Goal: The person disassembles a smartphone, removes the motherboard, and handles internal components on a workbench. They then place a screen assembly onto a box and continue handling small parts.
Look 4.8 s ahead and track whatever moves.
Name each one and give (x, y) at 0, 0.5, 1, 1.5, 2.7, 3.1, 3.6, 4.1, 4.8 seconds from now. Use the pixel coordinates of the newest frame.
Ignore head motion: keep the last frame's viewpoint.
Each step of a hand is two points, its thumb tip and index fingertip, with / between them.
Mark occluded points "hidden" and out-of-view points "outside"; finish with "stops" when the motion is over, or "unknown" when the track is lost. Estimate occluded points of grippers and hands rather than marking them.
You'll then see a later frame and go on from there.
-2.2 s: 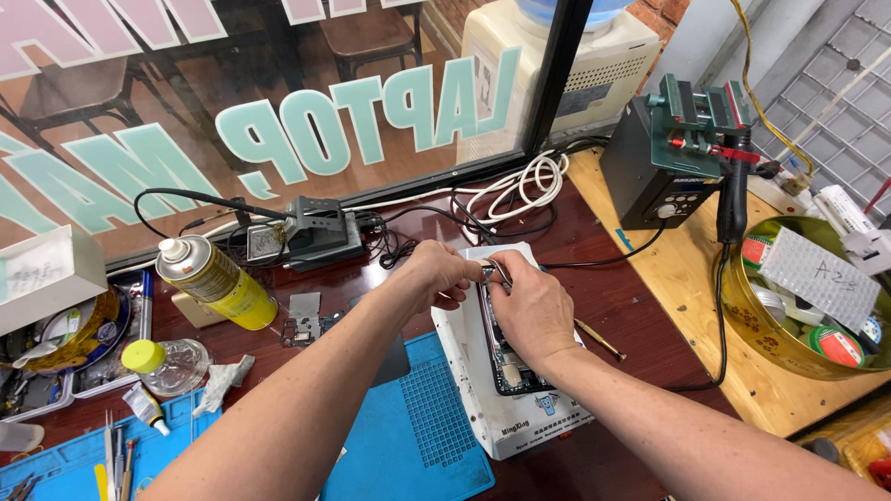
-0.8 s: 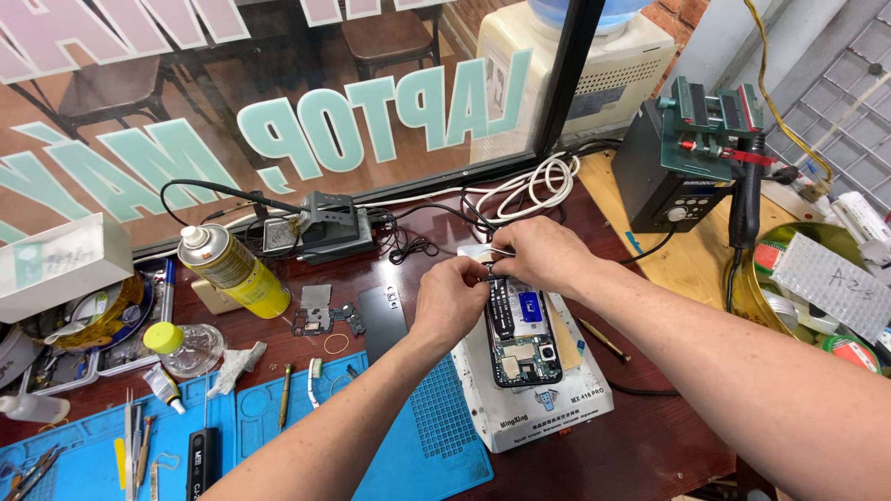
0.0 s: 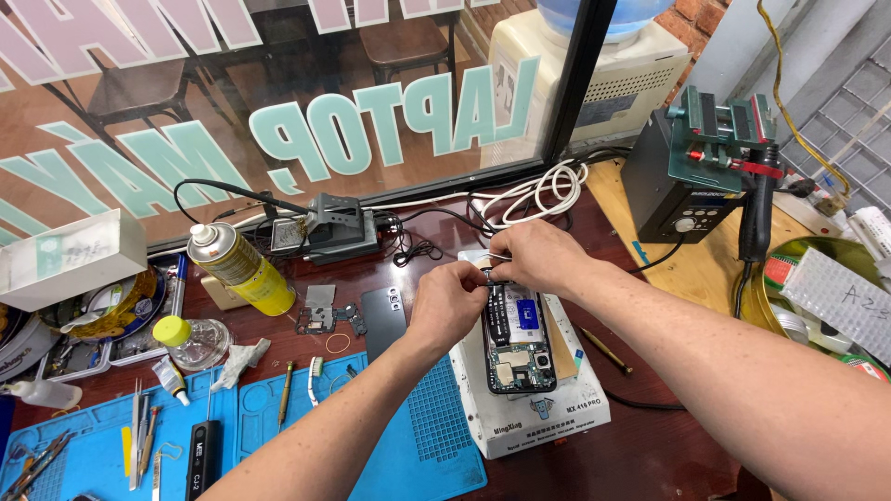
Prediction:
phone motherboard with black flex cable: (517, 363) (517, 363) (517, 363) (517, 363) (517, 361) (518, 354) (519, 356) (518, 331) (343, 330)
metal tweezers: (498, 256) (500, 254) (499, 253) (501, 257) (530, 249) (540, 238) (578, 295) (554, 295) (491, 238)
left hand: (481, 288)/(483, 284) (485, 289)/(482, 285) (483, 286)/(485, 281) (482, 289)/(480, 285) (499, 302)/(473, 276) (492, 266)/(494, 274) (513, 337)/(517, 327) (512, 313)/(514, 300) (352, 337)/(355, 333)
right hand: (494, 278)/(498, 261) (497, 275)/(502, 260) (497, 276)/(504, 262) (494, 278)/(499, 258) (514, 267)/(513, 262) (527, 253)/(527, 248) (545, 251)/(533, 263) (538, 315)/(530, 315) (465, 261)/(462, 249)

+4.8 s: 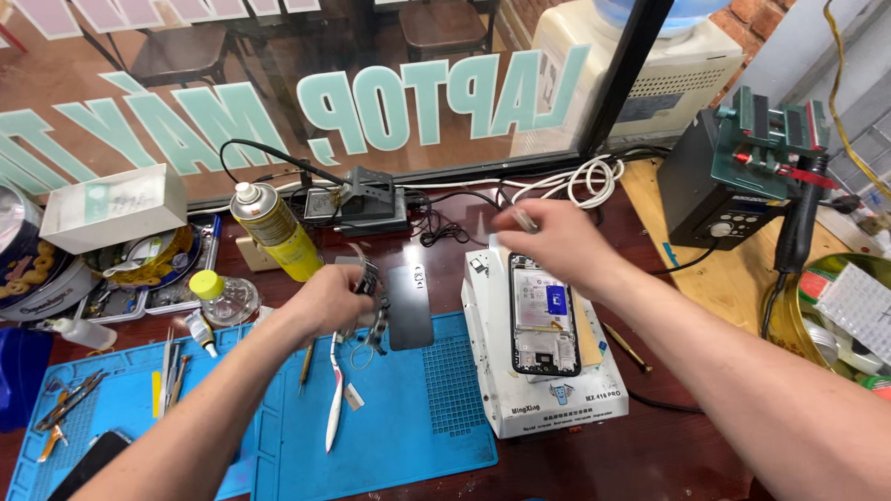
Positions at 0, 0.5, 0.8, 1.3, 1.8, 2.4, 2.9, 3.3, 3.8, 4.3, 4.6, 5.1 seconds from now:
black phone frame with white battery: (543, 315) (543, 315) (543, 315) (543, 315) (543, 315) (549, 308) (558, 283) (613, 213) (615, 212) (561, 290) (557, 296) (563, 298)
phone motherboard with black flex cable: (370, 298) (379, 262) (388, 258) (404, 285) (412, 287) stops
metal tweezers: (525, 220) (430, 253) (440, 252) (561, 231) (587, 271) (623, 247) (660, 223) (693, 201) (685, 249) (617, 268) (609, 267) (576, 251)
translucent silicone pad: (589, 337) (589, 337) (589, 337) (589, 337) (589, 337) (589, 337) (544, 337) (557, 300) (545, 285) (568, 338) stops
left hand: (379, 305)/(382, 302) (379, 273)/(388, 257) (383, 268)/(382, 254) (405, 286)/(401, 275) (485, 283)/(486, 291) (533, 313)/(521, 307) (549, 250)/(546, 245) (497, 235)/(487, 222) (595, 328)/(559, 276) (518, 286)/(492, 262) (525, 288)/(505, 265) (532, 263)/(532, 249)
right hand: (498, 240)/(495, 228) (418, 276)/(418, 275) (427, 267)/(427, 260) (545, 235)/(545, 228) (571, 284)/(572, 295) (588, 283)/(594, 286) (566, 251)/(560, 236) (636, 205)/(632, 215) (640, 205)/(640, 218) (570, 281)/(575, 289) (574, 290)/(595, 291) (549, 261)/(554, 254)

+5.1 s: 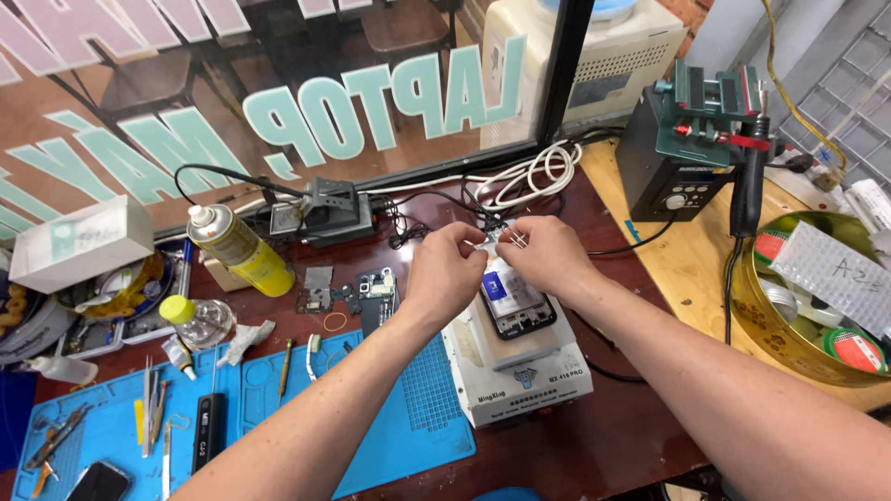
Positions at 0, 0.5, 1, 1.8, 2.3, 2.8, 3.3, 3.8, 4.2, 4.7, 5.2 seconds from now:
metal tweezers: (514, 238) (504, 230) (638, 299) (590, 302) (589, 297) (607, 322) stops
left hand: (479, 253)/(480, 240) (471, 253)/(469, 241) (460, 268)/(462, 262) (465, 278)/(465, 273) (474, 279)/(471, 279) (492, 295)/(468, 258) (496, 307)/(472, 263) stops
right hand: (499, 250)/(506, 242) (488, 240)/(497, 232) (621, 270)/(622, 272) (593, 315)/(595, 299) (584, 306)/(593, 284) (533, 250)/(529, 233) (530, 253)/(511, 238) (528, 256)/(508, 239) (529, 253)/(509, 248) (521, 283)/(509, 232) (525, 292)/(532, 226)

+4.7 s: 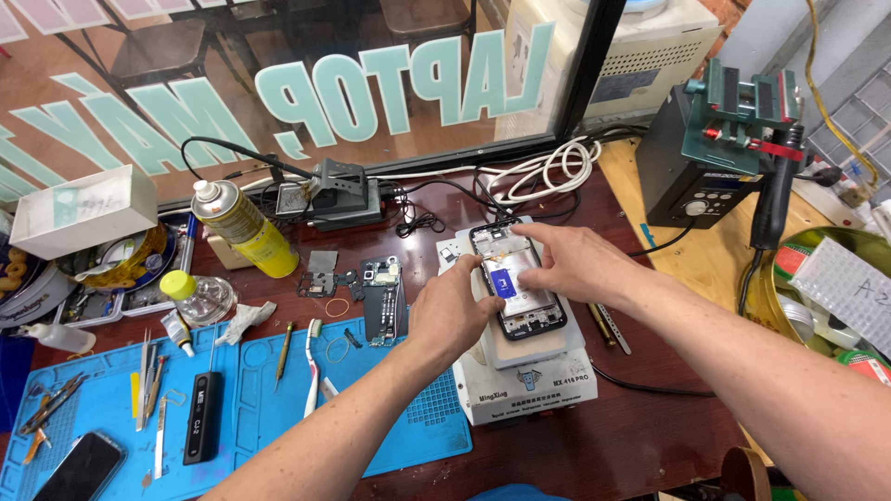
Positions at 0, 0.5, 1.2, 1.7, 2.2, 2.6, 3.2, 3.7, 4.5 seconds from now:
left hand: (500, 307)/(477, 259) (503, 306)/(480, 261) (503, 306)/(480, 260) (457, 306)/(449, 308) (378, 353)/(381, 349) (378, 260)/(389, 281) (332, 328)/(338, 325) (392, 368)/(381, 386) (362, 333)/(365, 337)
right hand: (526, 281)/(517, 227) (530, 290)/(541, 223) (526, 290)/(542, 232) (482, 256)/(489, 258) (420, 269)/(413, 261) (378, 238)/(367, 245) (316, 305)/(319, 309) (369, 347)/(370, 331) (344, 323)/(342, 331)

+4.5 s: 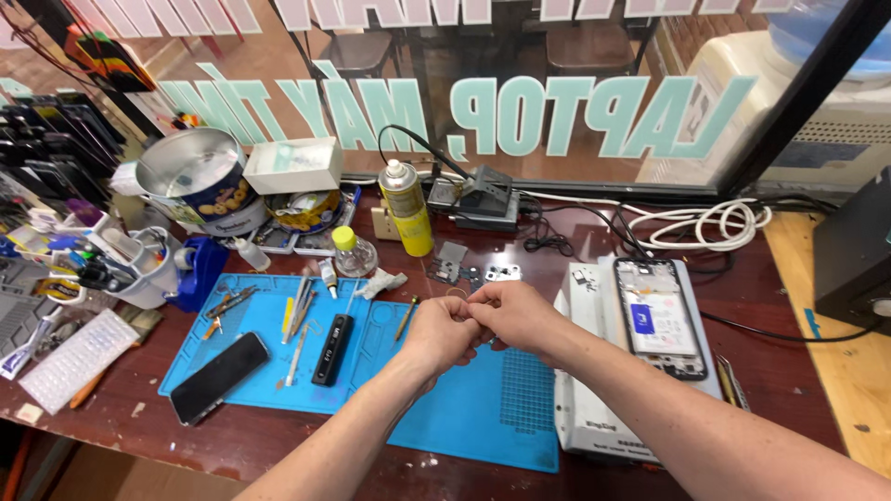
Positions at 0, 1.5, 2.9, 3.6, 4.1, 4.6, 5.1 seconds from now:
left hand: (482, 323)/(483, 328) (179, 200)/(189, 199) (114, 91)/(121, 91) (139, 101)/(146, 91) (139, 105)/(150, 101) (140, 110)/(156, 103) (133, 96)/(141, 95)
right hand: (471, 308)/(465, 316) (202, 200)/(208, 203) (165, 94)/(168, 95) (155, 83)/(160, 79) (156, 84)/(164, 82) (169, 108)/(178, 107) (160, 111)/(169, 108)

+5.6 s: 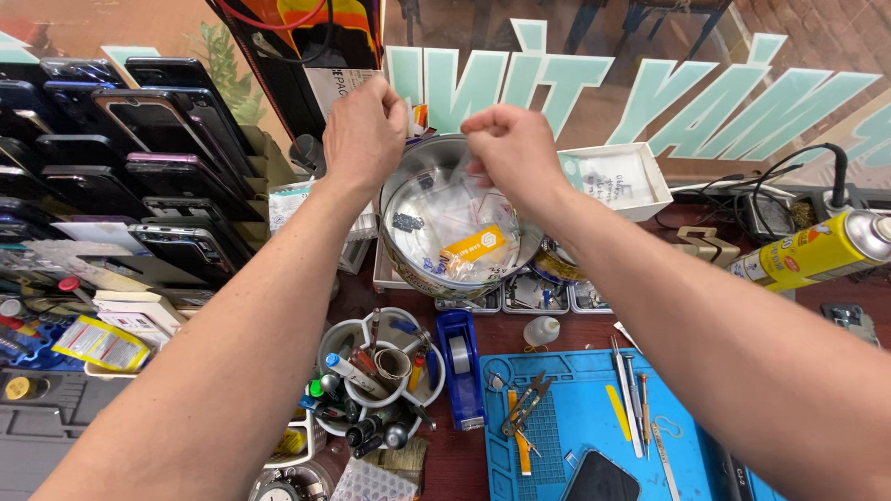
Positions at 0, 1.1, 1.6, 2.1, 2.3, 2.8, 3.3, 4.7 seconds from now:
left hand: (399, 103)/(393, 111) (406, 114)/(415, 87) (413, 101)/(416, 76) (409, 107)/(411, 89) (403, 101)/(407, 86) (382, 83)/(386, 77) (360, 85)/(359, 75) outside
right hand: (472, 140)/(463, 132) (454, 125)/(434, 111) (424, 108)/(430, 110) (430, 96)/(424, 98) (432, 92)/(426, 93) (431, 118)/(426, 111) (455, 92)/(462, 101) outside

